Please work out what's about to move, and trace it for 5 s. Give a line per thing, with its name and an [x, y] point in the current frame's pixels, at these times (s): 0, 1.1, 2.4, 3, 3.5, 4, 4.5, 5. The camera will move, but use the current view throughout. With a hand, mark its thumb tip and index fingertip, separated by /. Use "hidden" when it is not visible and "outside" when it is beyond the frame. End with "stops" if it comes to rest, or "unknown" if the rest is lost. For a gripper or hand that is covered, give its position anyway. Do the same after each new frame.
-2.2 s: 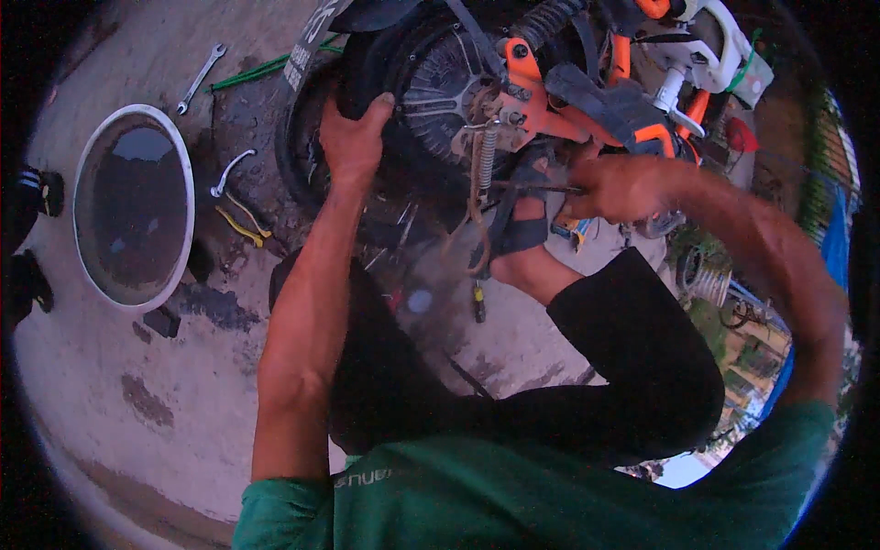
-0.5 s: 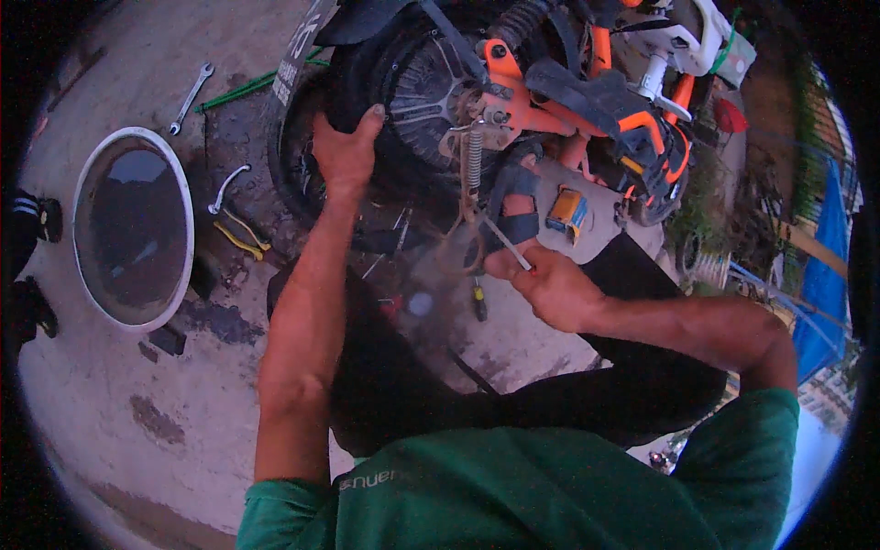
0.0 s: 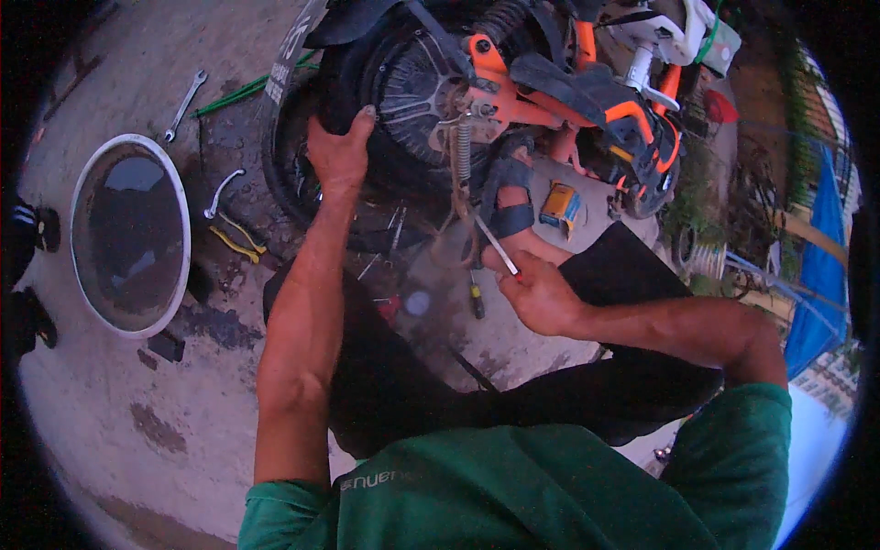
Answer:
metal tire lever with red grip: [506, 258] [490, 251] [549, 229] [540, 188] [532, 193] [538, 186] [524, 198] [536, 200]
scooter rear wheel with black tire: [435, 96] [439, 98] [443, 99] [433, 90] [424, 103] [429, 92] [415, 97] [422, 103]
left hand: [370, 109]/[324, 99] [373, 119]/[332, 111] [360, 108]/[325, 119] [336, 83]/[311, 91] [334, 86]/[303, 99] [335, 84]/[309, 101] [327, 79]/[295, 107] [329, 81]/[297, 110]
right hand: [503, 276]/[506, 268] [491, 284]/[499, 267] [554, 251]/[561, 243] [565, 213]/[568, 206] [565, 220]/[563, 209] [568, 210]/[566, 202] [555, 225]/[550, 213] [560, 231]/[560, 221]

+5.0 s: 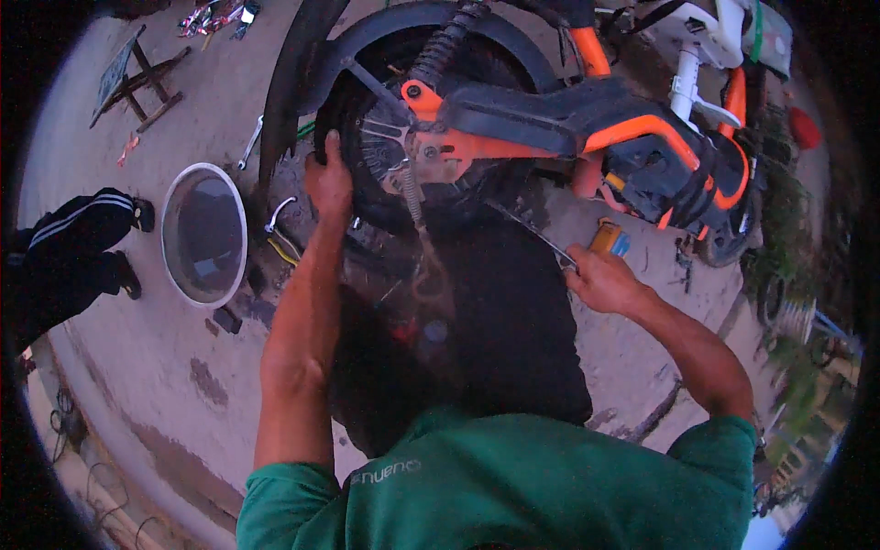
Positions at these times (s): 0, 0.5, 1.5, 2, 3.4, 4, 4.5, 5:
metal tire lever with red grip: [545, 239] [544, 244] [544, 246] [537, 231] [550, 239] [555, 227] [562, 210] [658, 297]
scooter rear wheel with black tire: [429, 143] [429, 144] [429, 160] [420, 137] [417, 159] [421, 159] [424, 154] [432, 149]
left hand: [332, 134]/[322, 155] [332, 137]/[323, 158] [338, 174]/[331, 187] [330, 184]/[356, 206] [314, 177]/[328, 192] [314, 171]/[326, 188] [321, 158]/[327, 176] [339, 145]/[333, 158]
right hand: [570, 275]/[573, 263] [569, 274]/[573, 263] [554, 286]/[558, 278] [549, 269]/[552, 263] [572, 269]/[573, 259] [592, 255]/[596, 247] [601, 238]/[592, 224] [682, 322]/[682, 324]

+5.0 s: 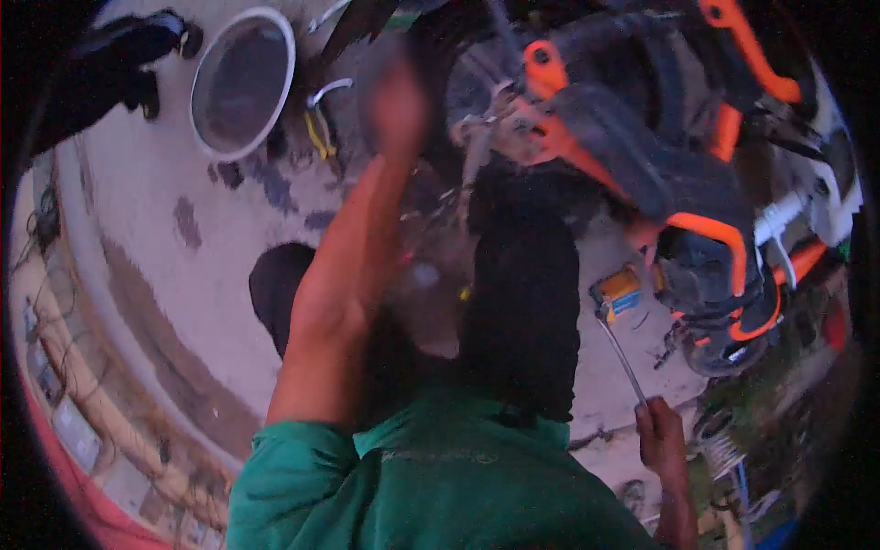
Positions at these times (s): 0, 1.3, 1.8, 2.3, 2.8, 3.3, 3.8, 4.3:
metal tire lever with red grip: [631, 374] [537, 190] [537, 188] [548, 191] [531, 188] [536, 185] [554, 193] [549, 186]
scooter rear wheel with black tire: [512, 110] [466, 109] [464, 107] [479, 108] [465, 111] [471, 105] [477, 98] [481, 95]
left hand: [418, 58]/[404, 65] [367, 40]/[358, 58] [374, 48]/[358, 62] [380, 38]/[379, 56] [367, 40]/[357, 60] [378, 43]/[377, 66] [422, 135]/[402, 139] [449, 146]/[446, 155]
right hand: [637, 410]/[635, 410] [573, 202]/[579, 193] [572, 201]/[580, 190] [583, 206]/[588, 188] [562, 203]/[571, 195] [561, 200]/[577, 196] [584, 217]/[589, 203] [582, 194]/[593, 193]

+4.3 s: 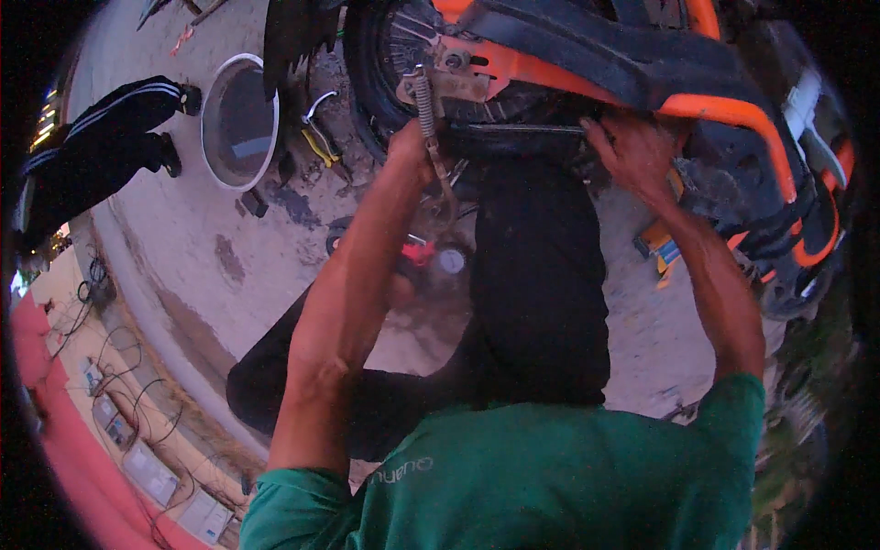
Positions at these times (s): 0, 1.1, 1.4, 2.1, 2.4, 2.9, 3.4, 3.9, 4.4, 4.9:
metal tire lever with red grip: [547, 129] [541, 126] [535, 125] [529, 129] [530, 156] [540, 139] [521, 130] stops
scooter rear wheel with black tire: [454, 60] [446, 64] [447, 63] [445, 64] [446, 68] [466, 64] [473, 54] stops
left hand: [438, 118]/[438, 128] [438, 118]/[442, 126] [441, 123]/[444, 130] [427, 121]/[437, 128] [368, 81]/[392, 96] [364, 73]/[363, 99] [365, 35]/[362, 58] [366, 33]/[363, 56] [368, 30]/[364, 52] [366, 28]/[366, 44]
right hand: [584, 128]/[599, 126] [573, 122]/[586, 118] [568, 115]/[588, 113] [564, 123]/[585, 129] [563, 185]/[567, 169] [588, 156]/[575, 140] [554, 143]/[560, 141] [561, 134]/[567, 130] [558, 132]/[568, 132] [553, 130]/[562, 127]

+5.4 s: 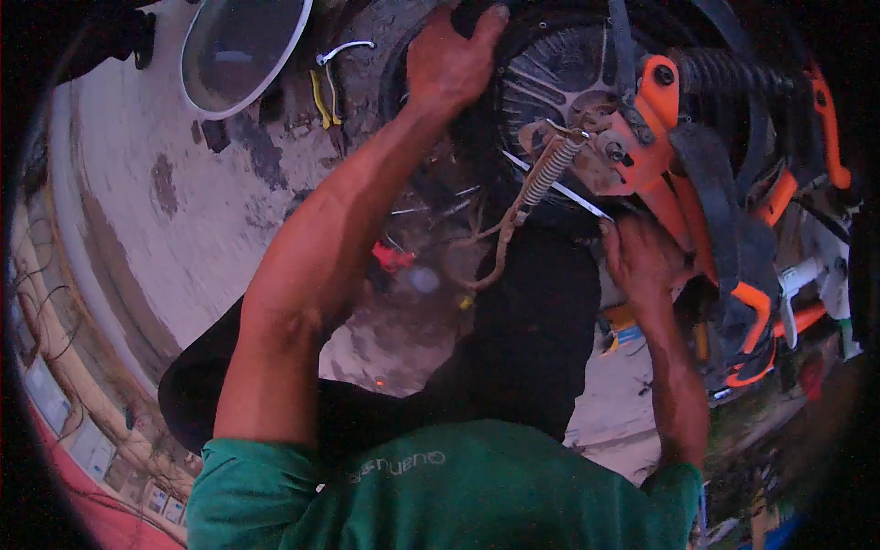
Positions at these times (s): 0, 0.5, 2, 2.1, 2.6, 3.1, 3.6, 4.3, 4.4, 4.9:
metal tire lever with red grip: [580, 201] [568, 195] [578, 244] [569, 249] [525, 283] [522, 278] [566, 320] [548, 297] stops
scooter rear wheel with black tire: [583, 110] [575, 107] [583, 116] [586, 117] [587, 124] [598, 108] [589, 116] [573, 85] [575, 88] [586, 100]
left hand: [501, 8]/[469, 14] [493, 4]/[447, 13] [476, 48]/[452, 40] [478, 51]/[456, 42] [477, 62]/[460, 50] [479, 72]/[460, 61] [472, 58]/[448, 49] [450, 55]/[478, 54] [457, 70]/[486, 72] [461, 74]/[488, 71]
right hand: [607, 224]/[617, 226] [595, 221]/[613, 230] [604, 283]/[581, 274] [583, 296]/[562, 282] [510, 330]/[509, 305] [494, 313]/[505, 298] [547, 414]/[552, 404] [553, 298]/[565, 273] [565, 263]/[568, 240] [605, 204]/[604, 174]

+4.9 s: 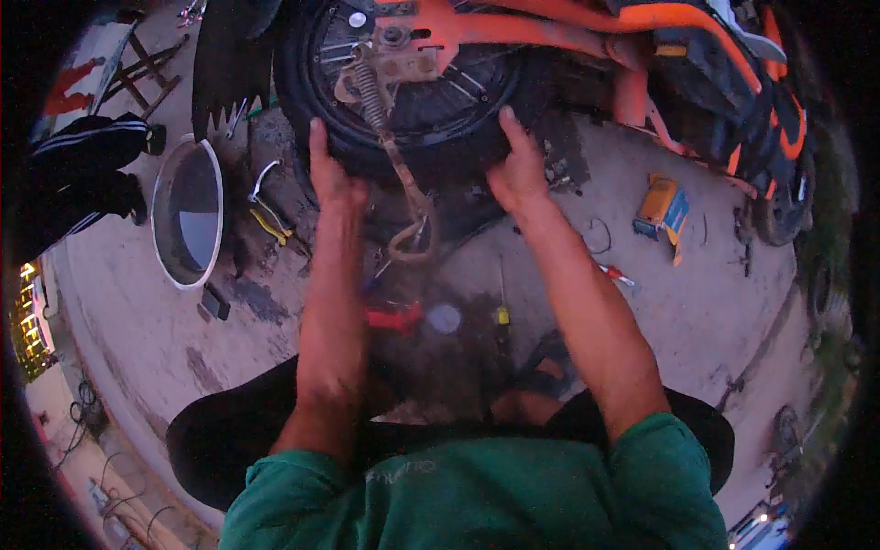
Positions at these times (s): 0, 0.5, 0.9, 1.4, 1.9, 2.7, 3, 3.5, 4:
scooter rear wheel with black tire: [410, 58] [409, 57] [421, 63] [434, 56] [433, 57] [440, 63] [462, 55] [422, 57] [437, 59]
left hand: [317, 122]/[342, 109] [313, 123]/[339, 107] [343, 146]/[361, 136] [324, 114]/[339, 114] [323, 120]/[346, 118] [214, 224]/[221, 227] [217, 213]/[222, 217] [214, 138]/[249, 122] [211, 228]/[217, 228]
right hand: [507, 109]/[494, 97] [547, 61]/[531, 57] [557, 60]/[534, 61] [576, 55]/[559, 52] [564, 58]/[544, 55] [557, 69]/[532, 71] [557, 103]/[534, 105] [562, 89]/[537, 84] [572, 73]/[544, 76]

